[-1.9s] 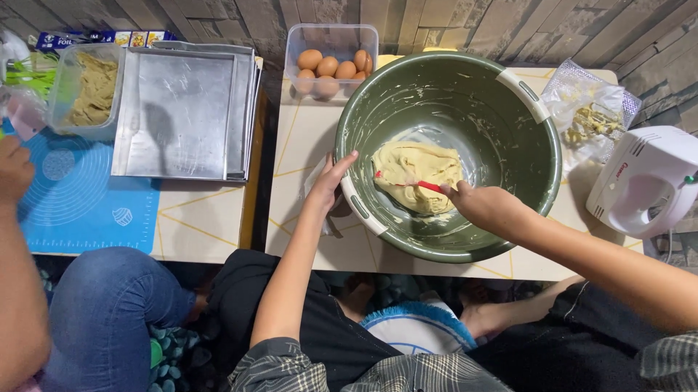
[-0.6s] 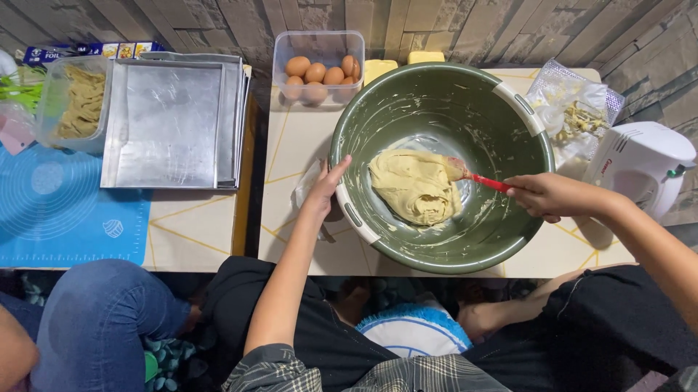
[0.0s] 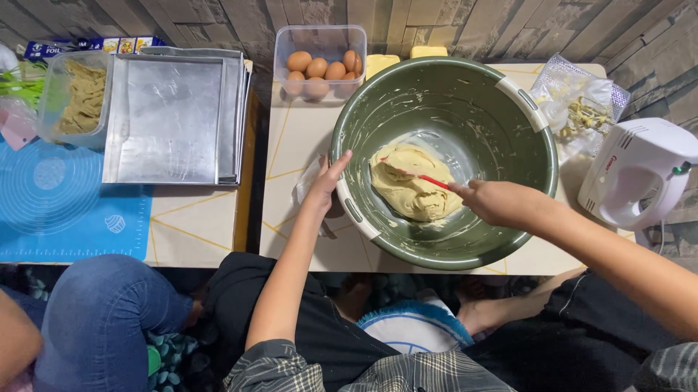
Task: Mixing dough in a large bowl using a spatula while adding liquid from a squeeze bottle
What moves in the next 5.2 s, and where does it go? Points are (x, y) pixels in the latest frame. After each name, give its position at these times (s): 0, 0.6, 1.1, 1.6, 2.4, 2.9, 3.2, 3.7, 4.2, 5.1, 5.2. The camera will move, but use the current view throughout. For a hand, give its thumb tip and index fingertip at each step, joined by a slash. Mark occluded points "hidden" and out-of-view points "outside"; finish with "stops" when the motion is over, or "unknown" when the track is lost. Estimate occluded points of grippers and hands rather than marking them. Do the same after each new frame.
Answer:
red spatula: (429, 180) (460, 185) (501, 215) (466, 213) (415, 188) (456, 157) (495, 150) (494, 120) (437, 164) (449, 170) (453, 169)
right hand: (476, 202)/(457, 187) (516, 191)/(490, 182) (563, 221)/(518, 208) (526, 224)/(484, 204) (456, 189)/(448, 191) (485, 155)/(485, 153) (531, 150)/(525, 153) (539, 106)/(536, 118) (492, 181)/(464, 167) (498, 175)/(484, 171) (509, 165)/(481, 160)

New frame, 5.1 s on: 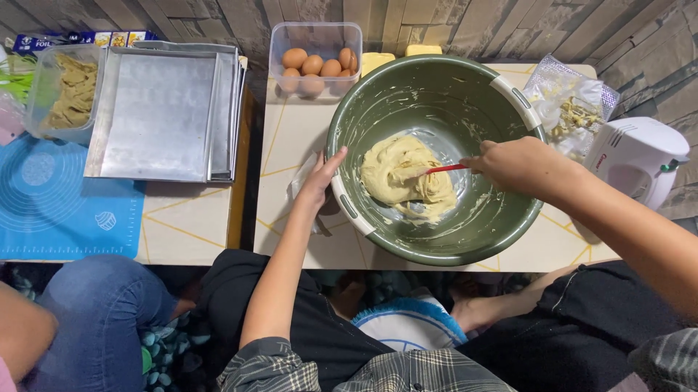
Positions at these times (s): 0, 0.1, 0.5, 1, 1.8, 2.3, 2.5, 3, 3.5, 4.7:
red spatula: (443, 169) (447, 168) (495, 176) (498, 214) (464, 209) (447, 178) (445, 169) (452, 164) (446, 161) (400, 179)
left hand: (345, 156)/(327, 150) (346, 153)/(320, 153) (347, 152)/(323, 149) (346, 153)/(313, 156) (347, 152)/(321, 153) (344, 154)/(318, 154) (344, 153)/(317, 155) (347, 153)/(325, 148) (345, 151)/(323, 148) (345, 152)/(320, 152)
right hand: (491, 174)/(477, 169) (501, 163)/(474, 159) (557, 179)/(530, 167) (564, 232)/(526, 210) (502, 226)/(490, 221) (483, 190)/(475, 187) (481, 178)/(475, 177) (463, 173)/(472, 175) (458, 174)/(465, 173) (438, 198)/(435, 198)

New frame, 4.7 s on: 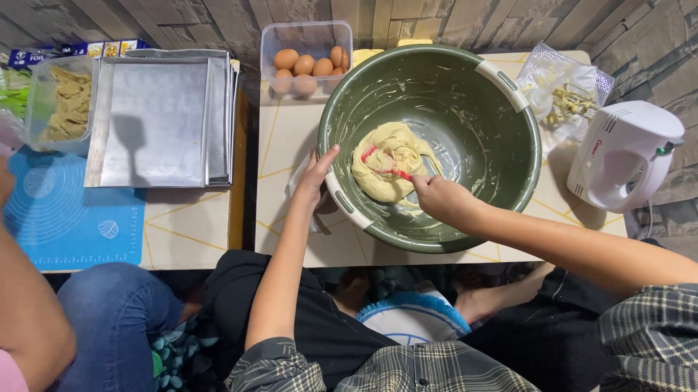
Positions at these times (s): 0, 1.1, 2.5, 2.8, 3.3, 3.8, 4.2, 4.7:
red spatula: (397, 172) (477, 157) (479, 195) (475, 180) (468, 206) (445, 209) (459, 193) (474, 197)
right hand: (436, 189)/(432, 190) (506, 165)/(496, 156) (509, 197)/(522, 203) (507, 186)/(508, 188) (503, 209)/(508, 214) (485, 216)/(476, 214) (504, 196)/(495, 197) (514, 197)/(506, 203)

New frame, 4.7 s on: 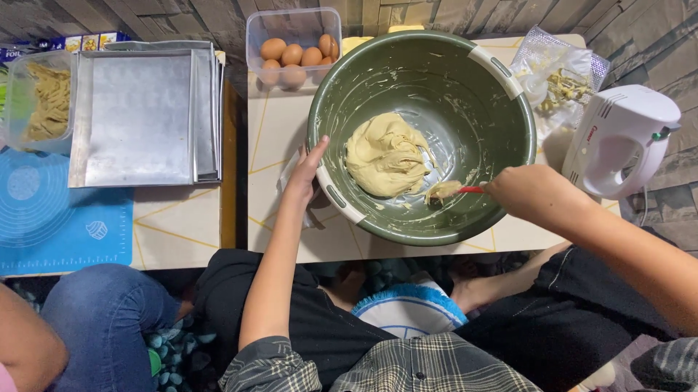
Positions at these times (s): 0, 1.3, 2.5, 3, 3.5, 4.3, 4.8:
red spatula: (469, 189) (439, 108) (458, 151) (466, 132) (421, 134) (437, 158) (465, 170)
left hand: (330, 138)/(300, 143) (329, 138)/(306, 144) (327, 138)/(306, 137) (329, 137)/(309, 139) (331, 137)/(311, 137) (331, 132)/(309, 133) (325, 134)/(313, 130)
right hand: (509, 189)/(500, 195) (459, 116)/(465, 108) (501, 158)/(483, 150) (493, 139)/(483, 140) (446, 150)/(437, 141) (478, 179)/(464, 168) (539, 194)/(499, 169)

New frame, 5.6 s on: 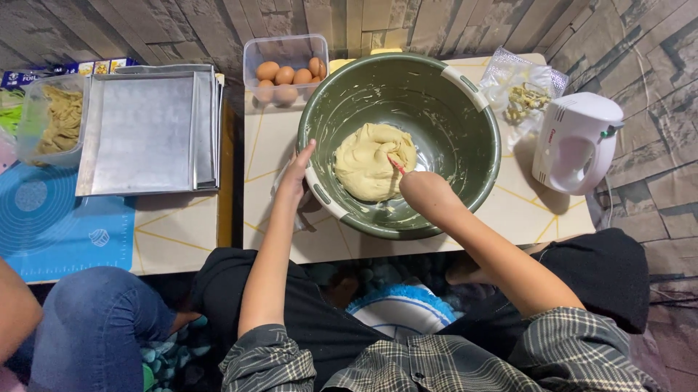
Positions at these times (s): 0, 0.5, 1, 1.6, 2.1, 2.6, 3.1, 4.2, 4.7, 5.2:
red spatula: (397, 166) (395, 158) (421, 142) (451, 126) (398, 161) (422, 167) (441, 135) (385, 113) (361, 115) (362, 162)
large green mixing bowl: (399, 146) (396, 142) (412, 139) (403, 144) stops
left hand: (319, 138)/(302, 142) (318, 145)/(299, 152) (333, 154)/(309, 163) (326, 153)/(307, 158) (327, 146)/(307, 156) (318, 153)/(309, 155) (321, 150)/(301, 155) (323, 151)/(306, 150) stops
right hand: (416, 189)/(413, 191) (411, 179)/(412, 184) (459, 145)/(454, 151) (474, 126)/(478, 136) (417, 178)/(421, 178) (468, 171)/(454, 163) (455, 138)/(452, 138) (395, 109)/(394, 108) (365, 109)/(366, 109) (385, 163)/(384, 164)

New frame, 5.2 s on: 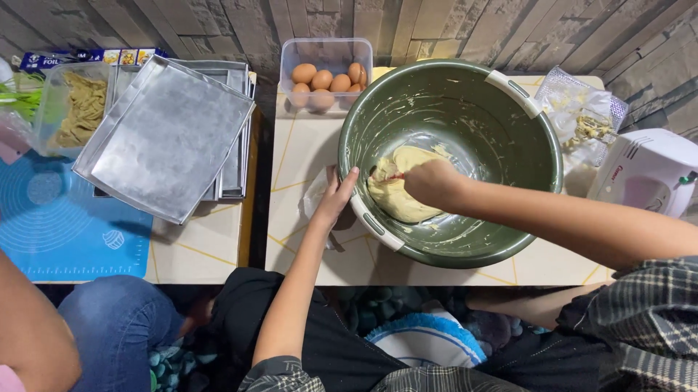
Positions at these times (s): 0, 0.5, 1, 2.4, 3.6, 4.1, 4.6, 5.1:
red spatula: (395, 176) (443, 198) (505, 160) (472, 225) (438, 168) (481, 145) (434, 179) (479, 174)
right hand: (420, 181)/(418, 181) (484, 210)/(463, 199) (541, 166)/(516, 166) (506, 234)/(500, 225) (466, 173)/(462, 177) (512, 160)/(499, 149) (464, 192)/(449, 182) (536, 189)/(518, 182)

